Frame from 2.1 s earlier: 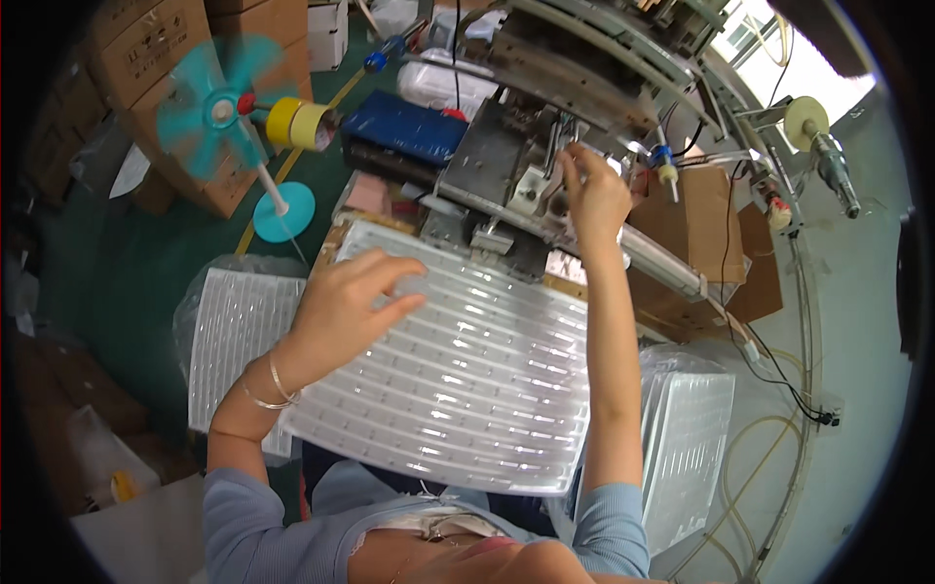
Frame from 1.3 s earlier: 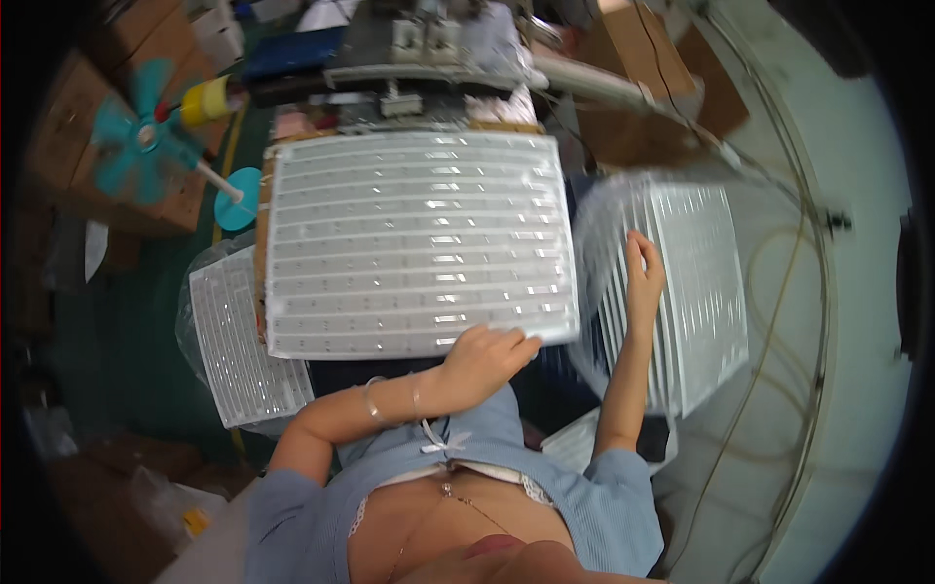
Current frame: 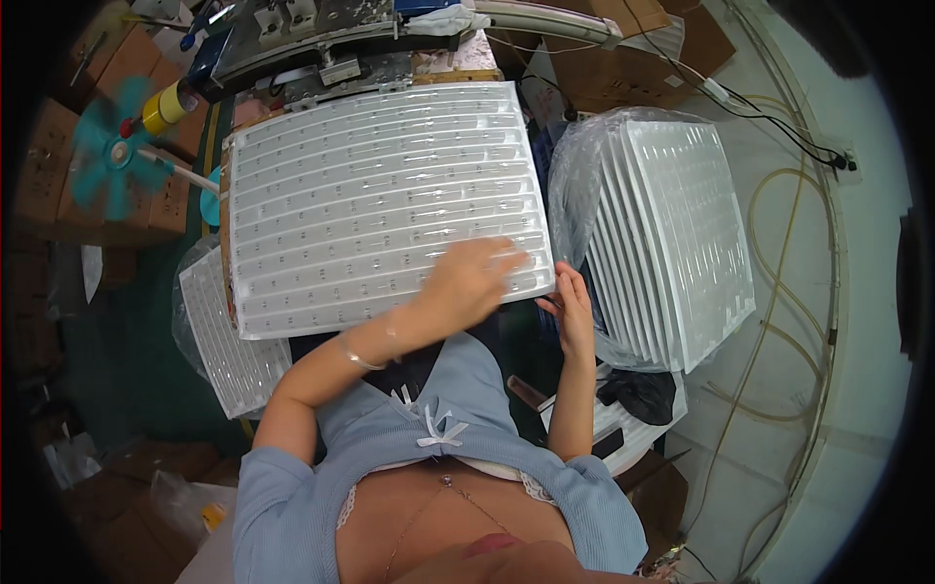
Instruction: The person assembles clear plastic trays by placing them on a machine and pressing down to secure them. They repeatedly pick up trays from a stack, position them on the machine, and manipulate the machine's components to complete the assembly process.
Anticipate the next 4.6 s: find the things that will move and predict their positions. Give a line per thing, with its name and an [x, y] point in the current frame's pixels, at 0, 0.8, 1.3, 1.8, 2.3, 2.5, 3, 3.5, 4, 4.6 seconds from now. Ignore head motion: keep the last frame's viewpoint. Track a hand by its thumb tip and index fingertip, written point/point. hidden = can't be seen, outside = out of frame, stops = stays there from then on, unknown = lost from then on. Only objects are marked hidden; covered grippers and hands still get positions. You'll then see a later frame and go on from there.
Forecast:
left hand: [501, 285]/[520, 257] [245, 256]/[245, 259] [244, 247]/[243, 251] [242, 254]/[241, 257] [240, 252]/[243, 256] [238, 249]/[243, 255] [240, 259]/[243, 263] [235, 256]/[238, 259] [245, 188]/[241, 170] [610, 122]/[606, 111]
right hand: [563, 274]/[554, 265] [568, 245]/[560, 243] [560, 250]/[555, 245] [558, 233]/[558, 224] [556, 242]/[563, 231] [556, 234]/[556, 226] [559, 243]/[564, 233] [553, 225]/[551, 222] [630, 244]/[635, 236] [740, 322]/[731, 325]

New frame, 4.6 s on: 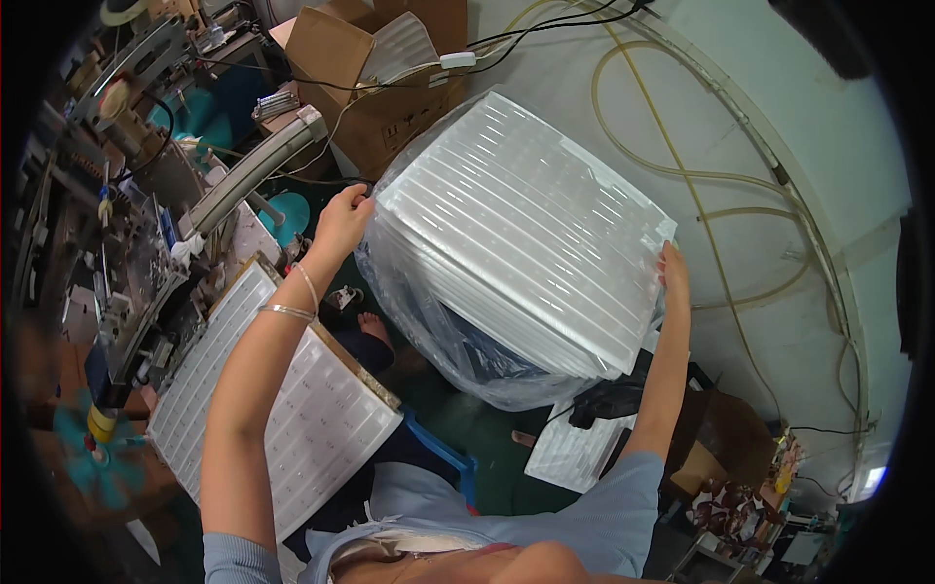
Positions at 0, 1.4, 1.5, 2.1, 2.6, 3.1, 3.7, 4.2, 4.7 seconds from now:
clear ribbed tray of plain tubes: [529, 226] [576, 226] [577, 228] [560, 279] [283, 463] [232, 439] [233, 429] [236, 430] [237, 437]
left hand: [368, 204]/[363, 192] [422, 183]/[420, 181] [423, 186]/[421, 183] [318, 340]/[331, 315] [237, 565]/[223, 540] [244, 549]/[235, 537] [258, 542]/[258, 542] [256, 545]/[255, 547] [260, 549]/[259, 552]
right hand: [670, 243]/[664, 250] [707, 226]/[707, 219] [716, 225]/[716, 218] [744, 207]/[739, 198] [451, 182]/[448, 170] [290, 243]/[290, 240] [304, 243]/[305, 241] [313, 247]/[316, 241] [313, 251]/[316, 245]

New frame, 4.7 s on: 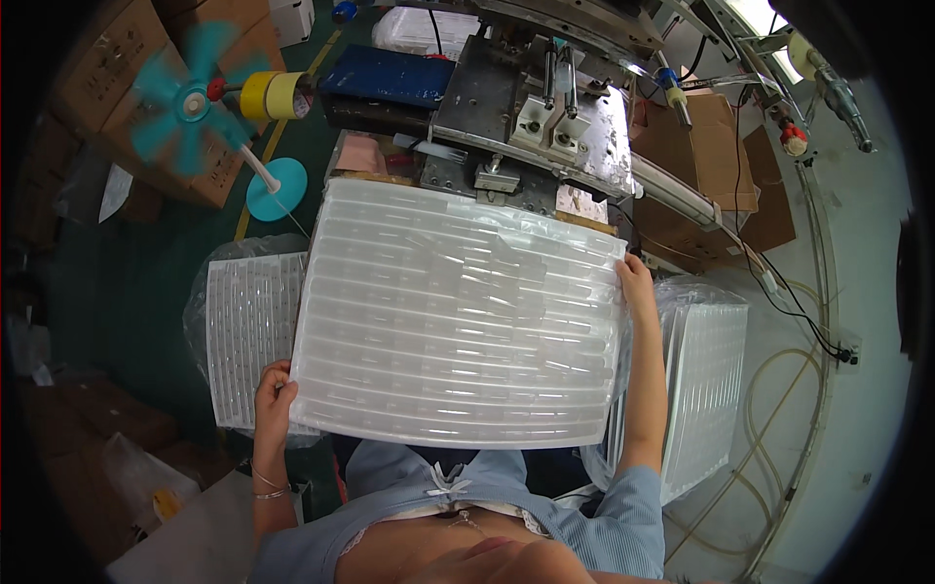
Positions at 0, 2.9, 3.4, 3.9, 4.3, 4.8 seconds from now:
small clear plastic tube: [568, 77] [368, 122] [405, 191] hidden hidden hidden
small clear plastic tube: hidden [575, 79] [568, 95] [568, 95] [562, 79] [553, 60]
small clear plastic tube: hidden hidden hidden [487, 233] [541, 219] [596, 138]
left hand: [293, 387]/[290, 388] [375, 109]/[366, 118] [402, 204]/[402, 196] [436, 229]/[436, 210] [418, 217]/[428, 193] [554, 119]/[554, 85]
right hand: [617, 263]/[615, 257] [562, 91]/[570, 78] [587, 222]/[593, 211] [484, 244]/[489, 215] [547, 227]/[548, 205] [597, 143]/[602, 126]

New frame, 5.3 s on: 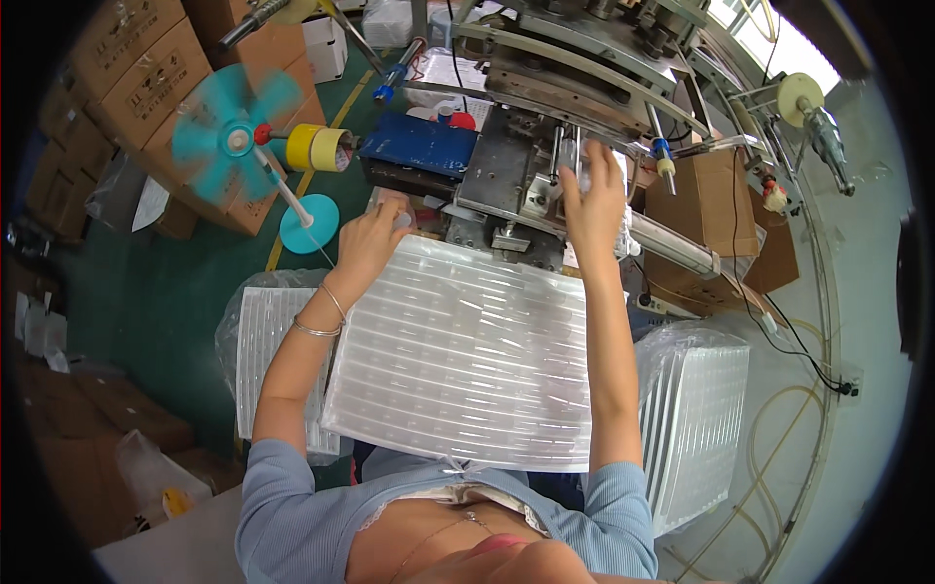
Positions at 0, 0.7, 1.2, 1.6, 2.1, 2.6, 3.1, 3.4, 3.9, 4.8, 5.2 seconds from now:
small clear plastic tube: [402, 219] [439, 223] hidden hidden hidden hidden hidden hidden hidden hidden hidden
small clear plastic tube: [580, 164] [575, 174] [556, 156] [539, 142] [437, 185] [452, 238] hidden hidden hidden hidden hidden
small clear plastic tube: hidden [498, 267] [558, 268] [613, 237] [583, 148] [574, 174] [574, 174] [569, 162] [560, 140] [467, 249] hidden
small clear plastic tube: hidden hidden hidden hidden hidden hidden [522, 302] [572, 265] [607, 227] [576, 167] [576, 167]
left hand: [408, 231]/[403, 211] [430, 247]/[437, 242] [405, 246]/[405, 237] [544, 181]/[544, 157] [455, 193]/[448, 180] [455, 250]/[451, 232] [428, 255]/[434, 240] [434, 245]/[436, 229] [563, 178]/[558, 151] [464, 259]/[467, 243] [452, 260]/[458, 247]
right hand: [570, 170]/[577, 160] [499, 272]/[496, 257] [552, 281]/[553, 264] [604, 243]/[610, 227] [565, 163]/[567, 150] [521, 310]/[513, 293] [527, 308]/[526, 294] [568, 275]/[571, 264] [602, 241]/[604, 226] [570, 227]/[586, 214] [522, 268]/[538, 262]

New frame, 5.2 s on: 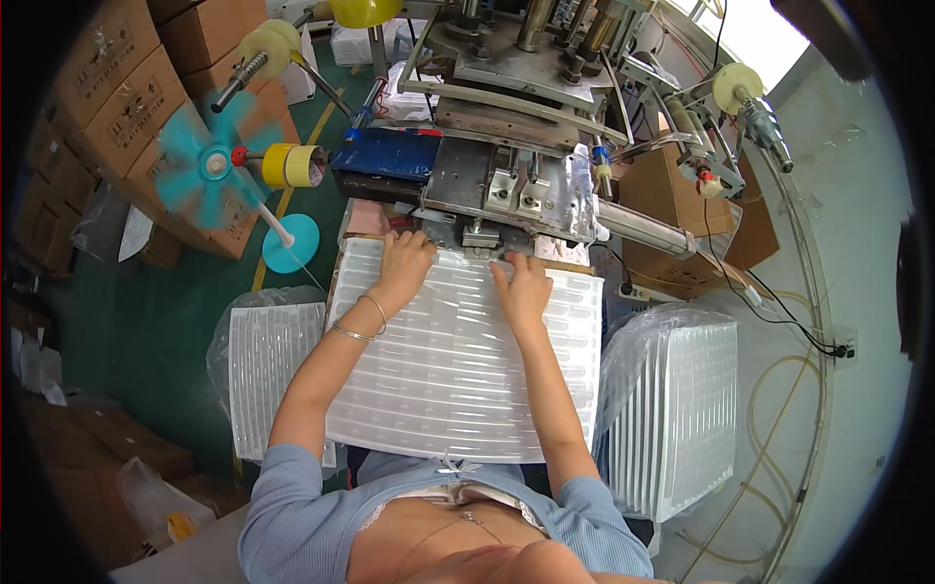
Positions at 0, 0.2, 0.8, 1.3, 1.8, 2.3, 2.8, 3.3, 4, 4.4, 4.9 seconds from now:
small clear plastic tube: [535, 164] [535, 164] [514, 160] [494, 158] [444, 247] [452, 257] hidden hidden hidden hidden hidden
small clear plastic tube: hidden [488, 269] [534, 246] [537, 153] [535, 159] [535, 159] [520, 151] [505, 144] [486, 251] hidden hidden
small clear plastic tube: hidden hidden hidden hidden hidden [483, 334] [514, 287] [565, 239] [525, 150] [530, 164] [504, 153]
small clear plastic tube: hidden hidden hidden hidden hidden hidden hidden hidden hidden [498, 292] [543, 253]
left hand: [426, 264]/[431, 252] [427, 265]/[431, 249] [442, 234]/[442, 209] [493, 180]/[494, 158] [449, 256]/[441, 240] [451, 269]/[452, 257] [447, 271]/[450, 258] [511, 179]/[504, 157] [483, 273]/[486, 256] [465, 272]/[472, 265] [419, 244]/[422, 233]
right hand: [495, 265]/[509, 258] [479, 274]/[493, 267] [538, 256]/[545, 247] [530, 169]/[536, 155] [526, 240]/[539, 217] [485, 346]/[486, 334] [525, 297]/[531, 292] [568, 251]/[575, 231] [529, 169]/[543, 152] [491, 303]/[495, 287] [540, 264]/[543, 257]

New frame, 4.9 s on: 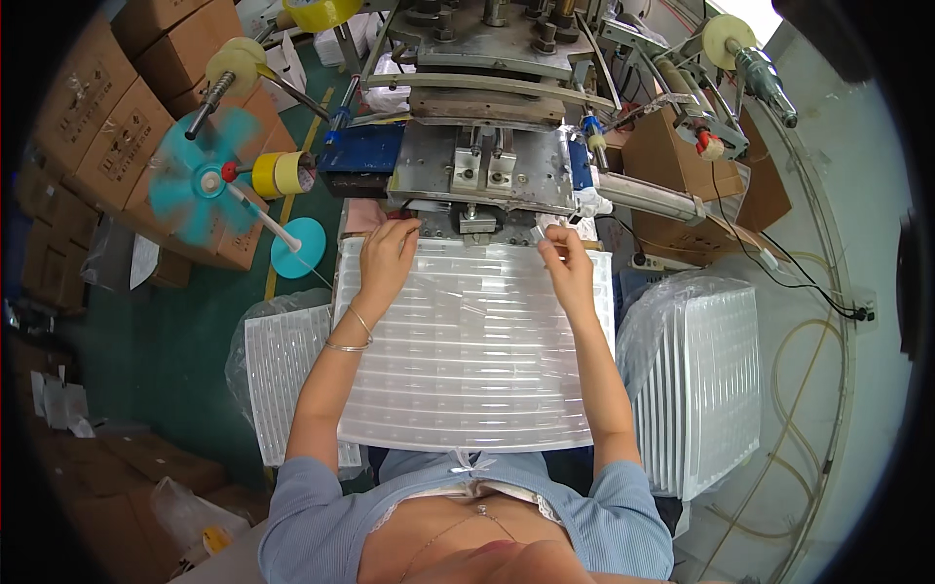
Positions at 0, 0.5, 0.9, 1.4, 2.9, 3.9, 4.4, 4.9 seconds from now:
small clear plastic tube: [493, 132] [464, 124] [450, 160] [379, 208] [515, 282] hidden hidden hidden
small clear plastic tube: [538, 234] [573, 209] [514, 124] [501, 124] [501, 124] [510, 119] [490, 226] [477, 249]
small clear plastic tube: hidden hidden hidden hidden [532, 293] [578, 175] [515, 120] [517, 139]
left hand: [415, 235]/[417, 224] [477, 168]/[466, 141] [462, 172]/[455, 150] [391, 211]/[382, 193] [525, 292]/[528, 264] [536, 161]/[523, 132] [492, 236]/[486, 213] [456, 231]/[469, 227]
right hand: [542, 243]/[545, 235] [573, 217]/[578, 202] [512, 143]/[514, 133] [494, 252]/[505, 214] [543, 269]/[534, 265] [570, 186]/[580, 173] [507, 136]/[517, 120] [616, 263]/[629, 249]

